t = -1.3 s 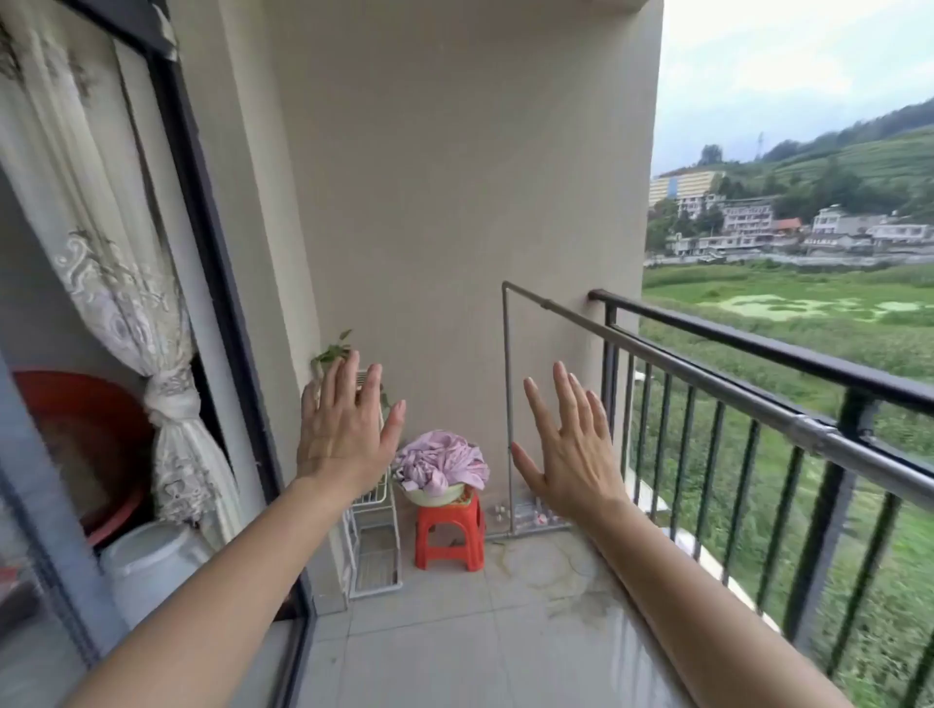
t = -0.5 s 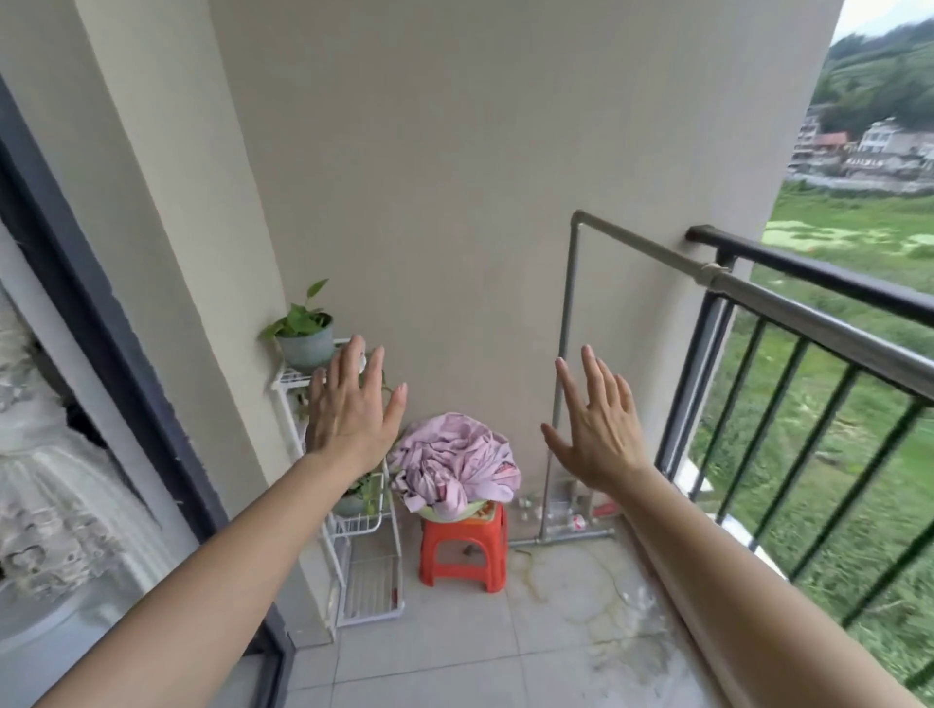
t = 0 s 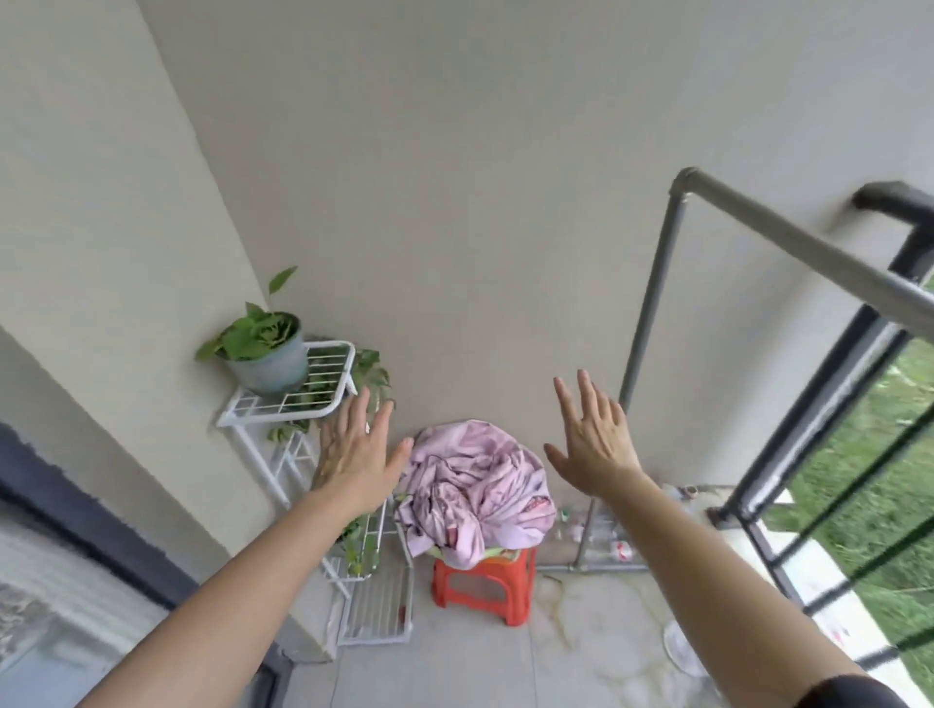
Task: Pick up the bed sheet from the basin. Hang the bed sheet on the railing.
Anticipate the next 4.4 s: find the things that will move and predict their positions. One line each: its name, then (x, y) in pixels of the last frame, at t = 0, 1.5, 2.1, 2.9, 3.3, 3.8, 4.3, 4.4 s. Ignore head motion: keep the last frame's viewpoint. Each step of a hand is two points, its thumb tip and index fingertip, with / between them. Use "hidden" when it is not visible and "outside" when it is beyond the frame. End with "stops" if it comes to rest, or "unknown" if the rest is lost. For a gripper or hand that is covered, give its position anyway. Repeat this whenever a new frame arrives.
pink floral bed sheet: (473, 491) (466, 457) (476, 457) (479, 449) (457, 352) (469, 238) (484, 252) (488, 249)
left hand: (407, 433)/(385, 396) (418, 497)/(411, 482) (449, 503)/(434, 471) (458, 472)/(464, 460) (436, 293)/(453, 270) (427, 185)/(437, 173) (457, 154)/(470, 138) (463, 174)/(472, 152)
right hand: (540, 445)/(563, 376) (494, 489)/(497, 482) (522, 502)/(516, 453) (512, 495)/(511, 449) (478, 334)/(490, 319) (520, 125)/(528, 115) (546, 193)/(555, 171) (583, 142)/(587, 122)

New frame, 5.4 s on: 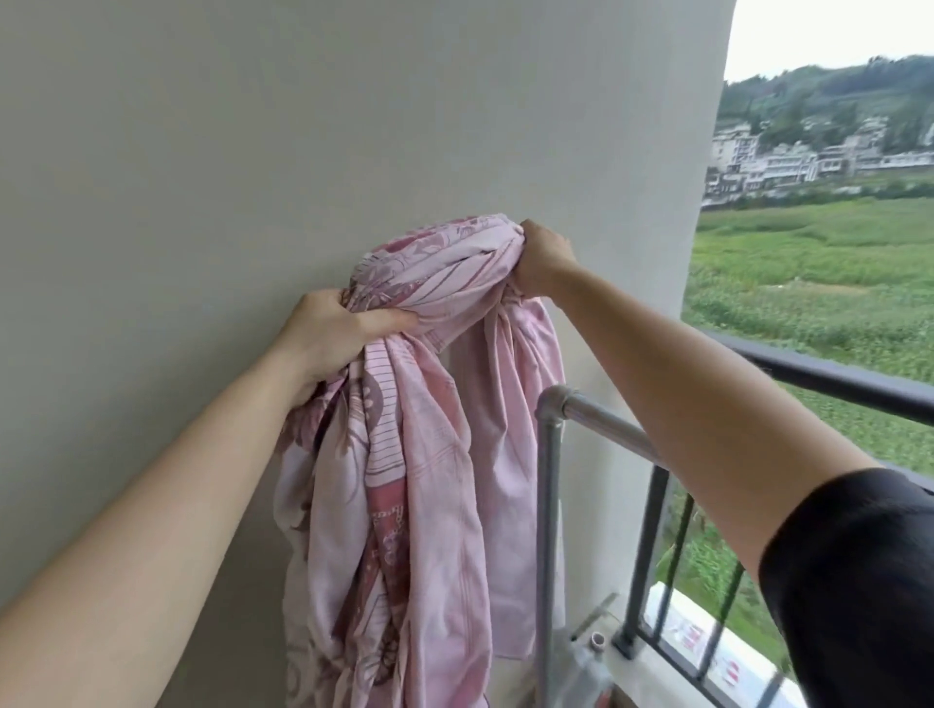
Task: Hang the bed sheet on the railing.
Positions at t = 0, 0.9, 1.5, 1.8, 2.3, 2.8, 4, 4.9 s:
pink floral bed sheet: (423, 460) outside hidden hidden hidden hidden hidden hidden

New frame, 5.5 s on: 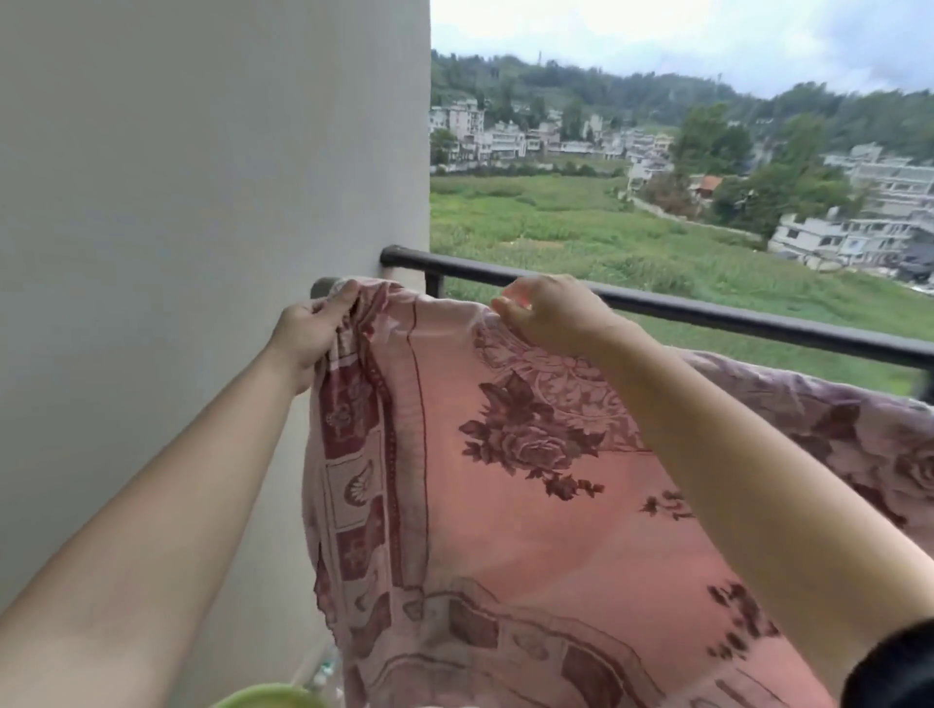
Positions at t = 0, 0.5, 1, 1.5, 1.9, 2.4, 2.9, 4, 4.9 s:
pink floral bed sheet: (584, 511) (582, 489) (613, 488) (587, 467) (575, 476) (593, 515) (629, 525) (915, 662) outside
left hand: (359, 285)/(366, 312) (375, 279)/(370, 287) (450, 271)/(440, 276) (352, 268)/(325, 265) (272, 257)/(274, 256) (338, 264)/(332, 273) (494, 300)/(477, 313) (616, 387)/(602, 338) outside
right hand: (499, 294)/(513, 318) (642, 306)/(671, 319) (472, 297)/(462, 279) (505, 290)/(523, 284) (537, 303)/(566, 340) (510, 345)/(533, 319) (605, 347)/(643, 317) outside outside

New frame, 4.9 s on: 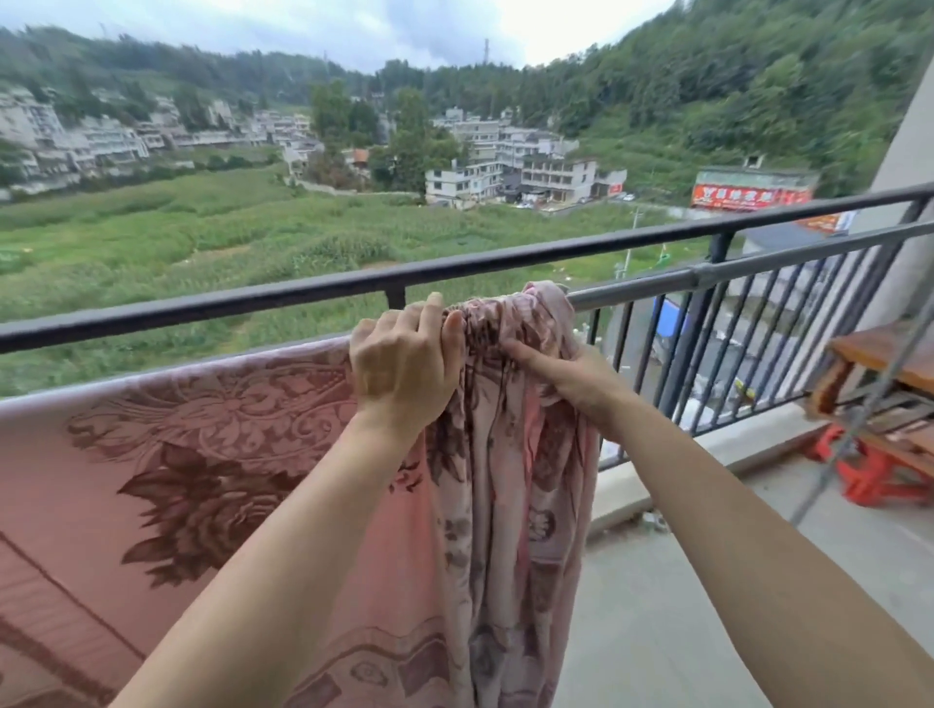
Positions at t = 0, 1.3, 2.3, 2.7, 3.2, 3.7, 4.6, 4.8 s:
pink floral bed sheet: (350, 518) (554, 484) (710, 384) (768, 351) (841, 319) (918, 316) outside outside
left hand: (451, 321)/(431, 312) (452, 306)/(436, 346) (775, 236)/(743, 262) (870, 230)/(860, 243) (905, 203)/(902, 210) outside outside outside
right hand: (506, 351)/(518, 367) (769, 282)/(755, 249) (897, 224)/(883, 244) outside/(916, 256) outside outside (913, 267)/(880, 262) unknown

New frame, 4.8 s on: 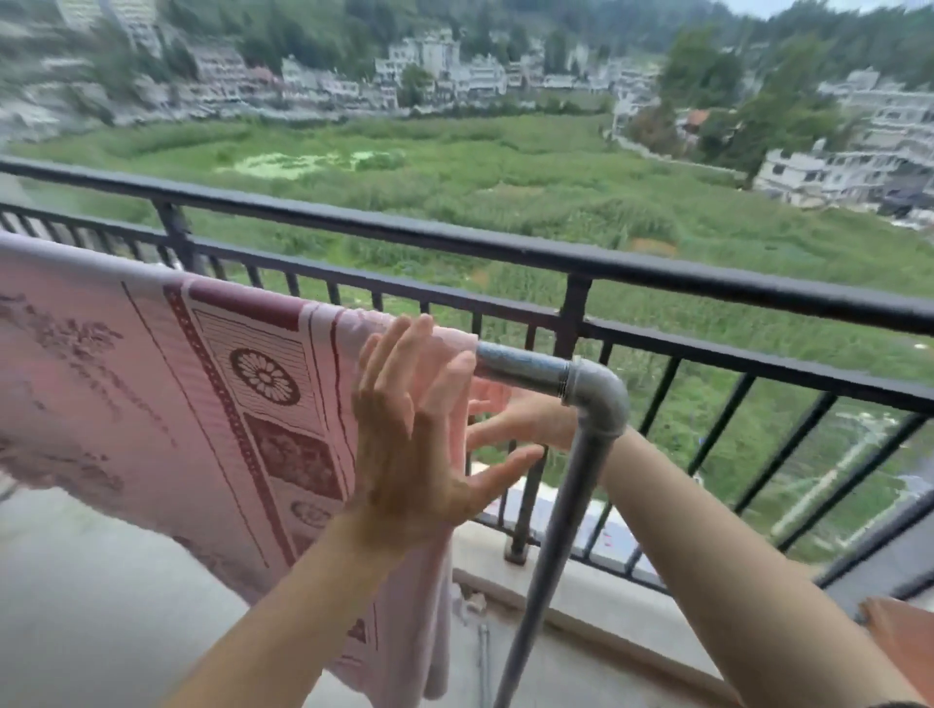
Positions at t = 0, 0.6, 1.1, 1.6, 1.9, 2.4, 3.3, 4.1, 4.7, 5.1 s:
pink floral bed sheet: (233, 438) (204, 426) (185, 425) (150, 405) (124, 420) (157, 404) (256, 463) (244, 461) (231, 453) (255, 451)
left hand: (527, 420)/(466, 346) (276, 448)/(304, 435) (290, 434)/(289, 391) outside/(25, 278) (154, 320)/(140, 349) (298, 236)/(278, 240) (609, 461)/(605, 441) (707, 412)/(683, 405) (474, 393)/(469, 336) (593, 445)/(548, 363)

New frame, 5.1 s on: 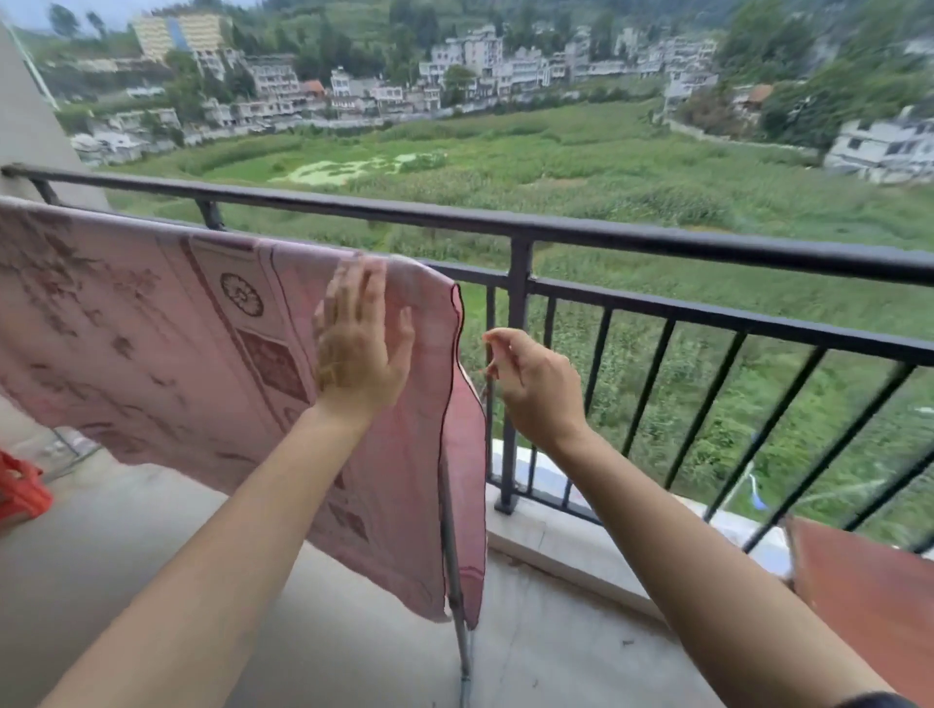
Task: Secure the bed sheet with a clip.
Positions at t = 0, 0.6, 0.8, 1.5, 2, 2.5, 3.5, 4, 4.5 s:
pink floral bed sheet: (255, 372) (446, 568) (446, 568) (446, 568) (446, 568) (446, 568) (272, 373) (273, 382) (266, 387)
small silver clip: hidden outside outside outside outside (769, 556) (568, 489) (539, 443) (484, 393)
left hand: (400, 309)/(379, 262) (816, 688)/(814, 622) outside outside outside (639, 590)/(639, 555) (468, 408)/(465, 405) (445, 348)/(447, 364) (482, 369)/(491, 357)
right hand: (497, 342)/(485, 335) outside outside outside outside (745, 554)/(753, 542) (557, 495)/(569, 485) (540, 444)/(550, 458) (498, 388)/(497, 382)

